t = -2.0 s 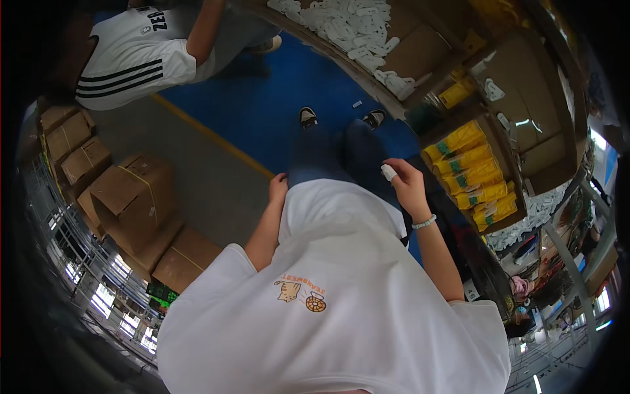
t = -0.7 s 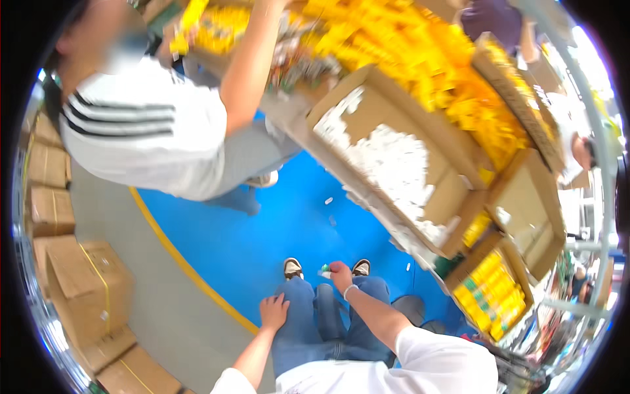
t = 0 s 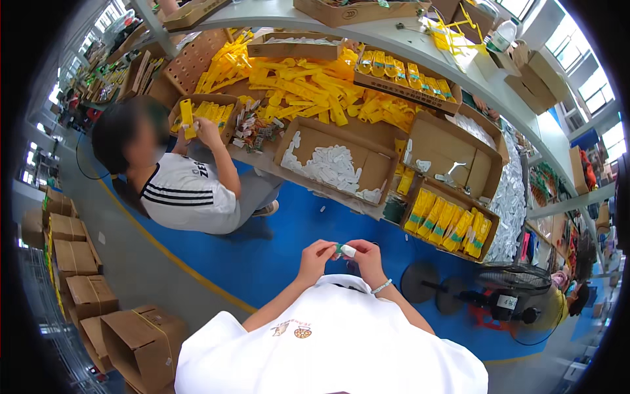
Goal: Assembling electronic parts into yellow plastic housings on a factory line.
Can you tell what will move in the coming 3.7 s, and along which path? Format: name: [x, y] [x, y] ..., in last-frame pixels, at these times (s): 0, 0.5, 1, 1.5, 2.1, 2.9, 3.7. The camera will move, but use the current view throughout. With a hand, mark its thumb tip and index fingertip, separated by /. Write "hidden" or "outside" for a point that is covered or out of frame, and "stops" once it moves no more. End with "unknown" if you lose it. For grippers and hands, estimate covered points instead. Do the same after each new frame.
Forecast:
green circuit board with wires: [339, 249] [375, 198] [407, 219] [396, 177] [374, 114] [413, 173] [379, 127]
yellow plastic housing: hidden hidden [312, 114] [330, 108] [357, 86] [415, 147] [387, 98]
left hand: [334, 248]/[338, 246] [347, 168]/[347, 165] [350, 138]/[351, 135] [343, 128]/[346, 126] [352, 121]/[334, 81] [404, 169]/[400, 144] [371, 121]/[372, 93]
right hand: [347, 249]/[345, 246] [383, 199]/[382, 196] [421, 227]/[422, 226] [406, 181]/[407, 178] [386, 111]/[382, 109] [422, 173]/[423, 168] [394, 126]/[391, 107]

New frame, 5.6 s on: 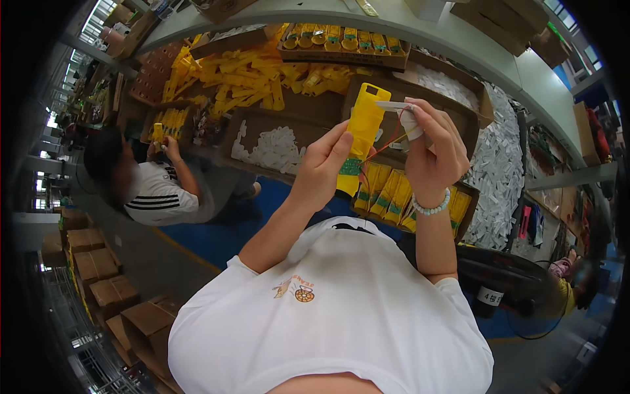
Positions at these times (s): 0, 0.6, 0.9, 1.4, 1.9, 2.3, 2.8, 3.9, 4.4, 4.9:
green circuit board with wires: [349, 167] [378, 202] [390, 221] [392, 229] [371, 199] [353, 208] [267, 213] [255, 109] [290, 101] hidden
yellow plastic housing: [360, 138] [390, 164] [406, 191] [413, 197] [381, 173] [359, 187] [263, 204] [258, 92] [292, 81] [366, 100]
white oval plastic switch piece: hidden hidden hidden hidden hidden hidden hidden [275, 113] [298, 107] [361, 129]
left hand: [352, 137]/[363, 122] [380, 170]/[392, 152] [395, 192]/[404, 171] [391, 195]/[421, 196] [366, 171]/[377, 170] [350, 191]/[350, 184] [258, 200]/[266, 199] [246, 88]/[262, 86] [278, 73]/[300, 65] [355, 101]/[363, 86]
right hand: [416, 122]/[417, 109] [439, 164]/[448, 163] [443, 165]/[445, 155] [438, 152]/[439, 141] [402, 174]/[385, 159] [364, 181]/[360, 173] [309, 167]/[306, 161] [282, 116]/[282, 102] [310, 109]/[310, 90] [384, 134]/[373, 113]

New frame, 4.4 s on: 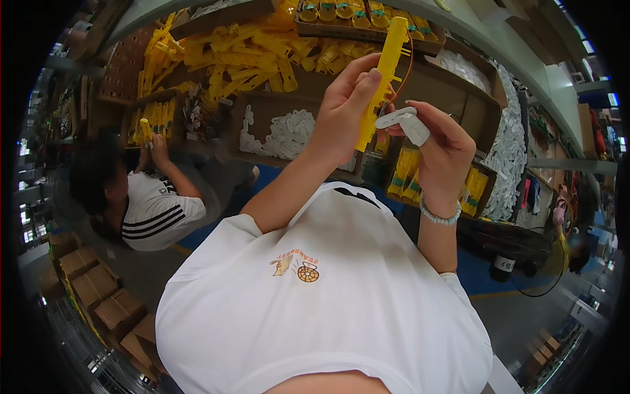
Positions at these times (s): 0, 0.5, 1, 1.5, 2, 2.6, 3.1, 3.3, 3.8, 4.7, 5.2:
green circuit board with wires: [380, 107] hidden hidden hidden [463, 175] [435, 195] [405, 188] [404, 182] hidden hidden hidden
yellow plastic housing: [383, 83] [465, 121] [471, 147] [490, 160] [467, 158] [441, 174] [408, 176] [407, 171] hidden hidden hidden
white oval plastic switch piece: [395, 118] [459, 150] [471, 170] [478, 186] [454, 167] [427, 188] hidden hidden hidden hidden hidden
left hand: [372, 71]/[384, 59] [463, 125]/[456, 100] [469, 147]/[464, 121] [481, 168]/[481, 139] [453, 146]/[479, 145] [431, 169]/[449, 169] [335, 188]/[336, 185] [301, 223]/[301, 219] [303, 248]/[301, 247] [261, 204]/[261, 202] [294, 185]/[297, 184]
right hand: [412, 125]/[412, 101] [475, 156]/[474, 138] [484, 168]/[481, 154] [491, 185]/[485, 176] [494, 182]/[493, 169] [446, 200]/[436, 188] [411, 193]/[409, 191] [411, 185]/[412, 186] [419, 132]/[419, 126] [360, 152]/[356, 146] [463, 139]/[467, 139]

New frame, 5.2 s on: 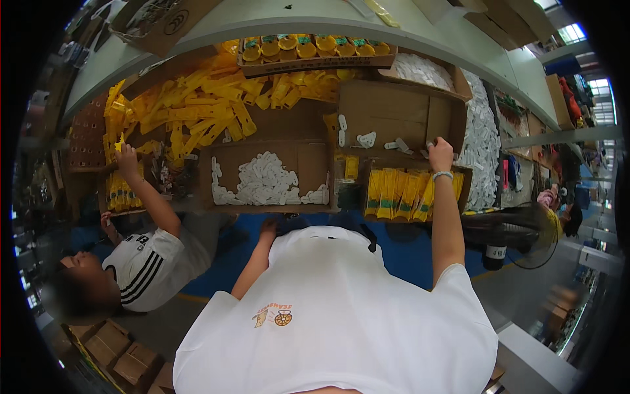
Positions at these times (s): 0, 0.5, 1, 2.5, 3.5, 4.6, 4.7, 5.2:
green circuit board with wires: [429, 151] [432, 141] [387, 157] [351, 219] [358, 182] [418, 213] [419, 216] [448, 225]
yellow plastic housing: hidden hidden hidden [254, 115] [363, 151] [426, 183] [428, 184] [462, 193]
left hand: [276, 220]/[278, 219] [290, 223]/[288, 218] [386, 168]/[385, 153] [262, 114]/[249, 115] [342, 167]/[348, 147] [406, 215]/[404, 180] [409, 216]/[409, 183] [437, 226]/[446, 193]
right hand: [431, 143]/[435, 141] [432, 137]/[432, 130] [398, 161]/[395, 148] [359, 225]/[360, 218] [378, 180]/[373, 170] [434, 212]/[433, 201] [433, 213]/[432, 202] [460, 223]/[456, 196]

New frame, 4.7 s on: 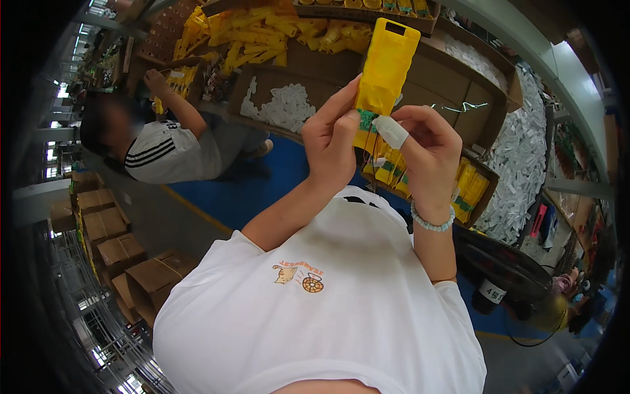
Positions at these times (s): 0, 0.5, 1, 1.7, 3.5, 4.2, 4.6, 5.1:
green circuit board with wires: [367, 121] [402, 144] [390, 80] [381, 148] [219, 155] [220, 100] [222, 80] [248, 51]
yellow plastic housing: [383, 84] [427, 105] [395, 57] [401, 116] [217, 145] [219, 92] [219, 71] [247, 33]
left hand: [352, 112]/[358, 75] [381, 131]/[401, 95] [377, 68]/[384, 38] [378, 108]/[407, 109] [210, 145]/[220, 139] [210, 92]/[222, 86] [209, 71]/[223, 66] [233, 34]/[250, 24]
right hand: [389, 127]/[392, 116] [421, 150]/[424, 115] [410, 145]/[403, 130] [448, 101]/[447, 78] [306, 31]/[307, 31] [291, 100]/[289, 95] [273, 67]/[270, 64] [280, 59]/[272, 48]

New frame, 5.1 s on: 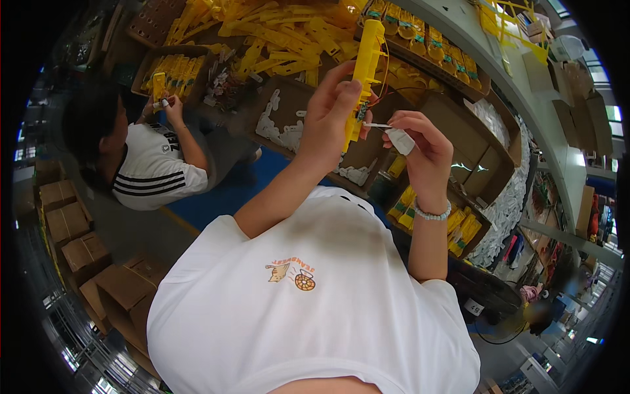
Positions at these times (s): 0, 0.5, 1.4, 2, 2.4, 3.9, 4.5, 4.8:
green circuit board with wires: [361, 111] [452, 190] [478, 232] [481, 235] [482, 237] hidden [478, 206] [469, 214]
yellow plastic housing: [363, 84] [464, 166] [493, 215] [499, 223] [494, 220] [496, 215] [485, 188] [477, 196]
white oval plastic switch piece: [377, 125] [456, 198] [480, 240] [489, 242] [494, 256] [490, 237] [477, 197] [464, 206]
left hand: [353, 81]/[360, 65] [455, 169]/[459, 145] [487, 220]/[492, 199] [494, 225]/[496, 202] [494, 216]/[500, 210] [496, 218]/[495, 201] [484, 185]/[491, 191] [472, 194]/[482, 198]
right hand: [395, 137]/[393, 122] [457, 206]/[468, 182] [480, 246]/[492, 232] [489, 247]/[499, 235] [496, 262]/[503, 247] [497, 238]/[497, 231] [490, 218]/[492, 207] [470, 227]/[469, 208]

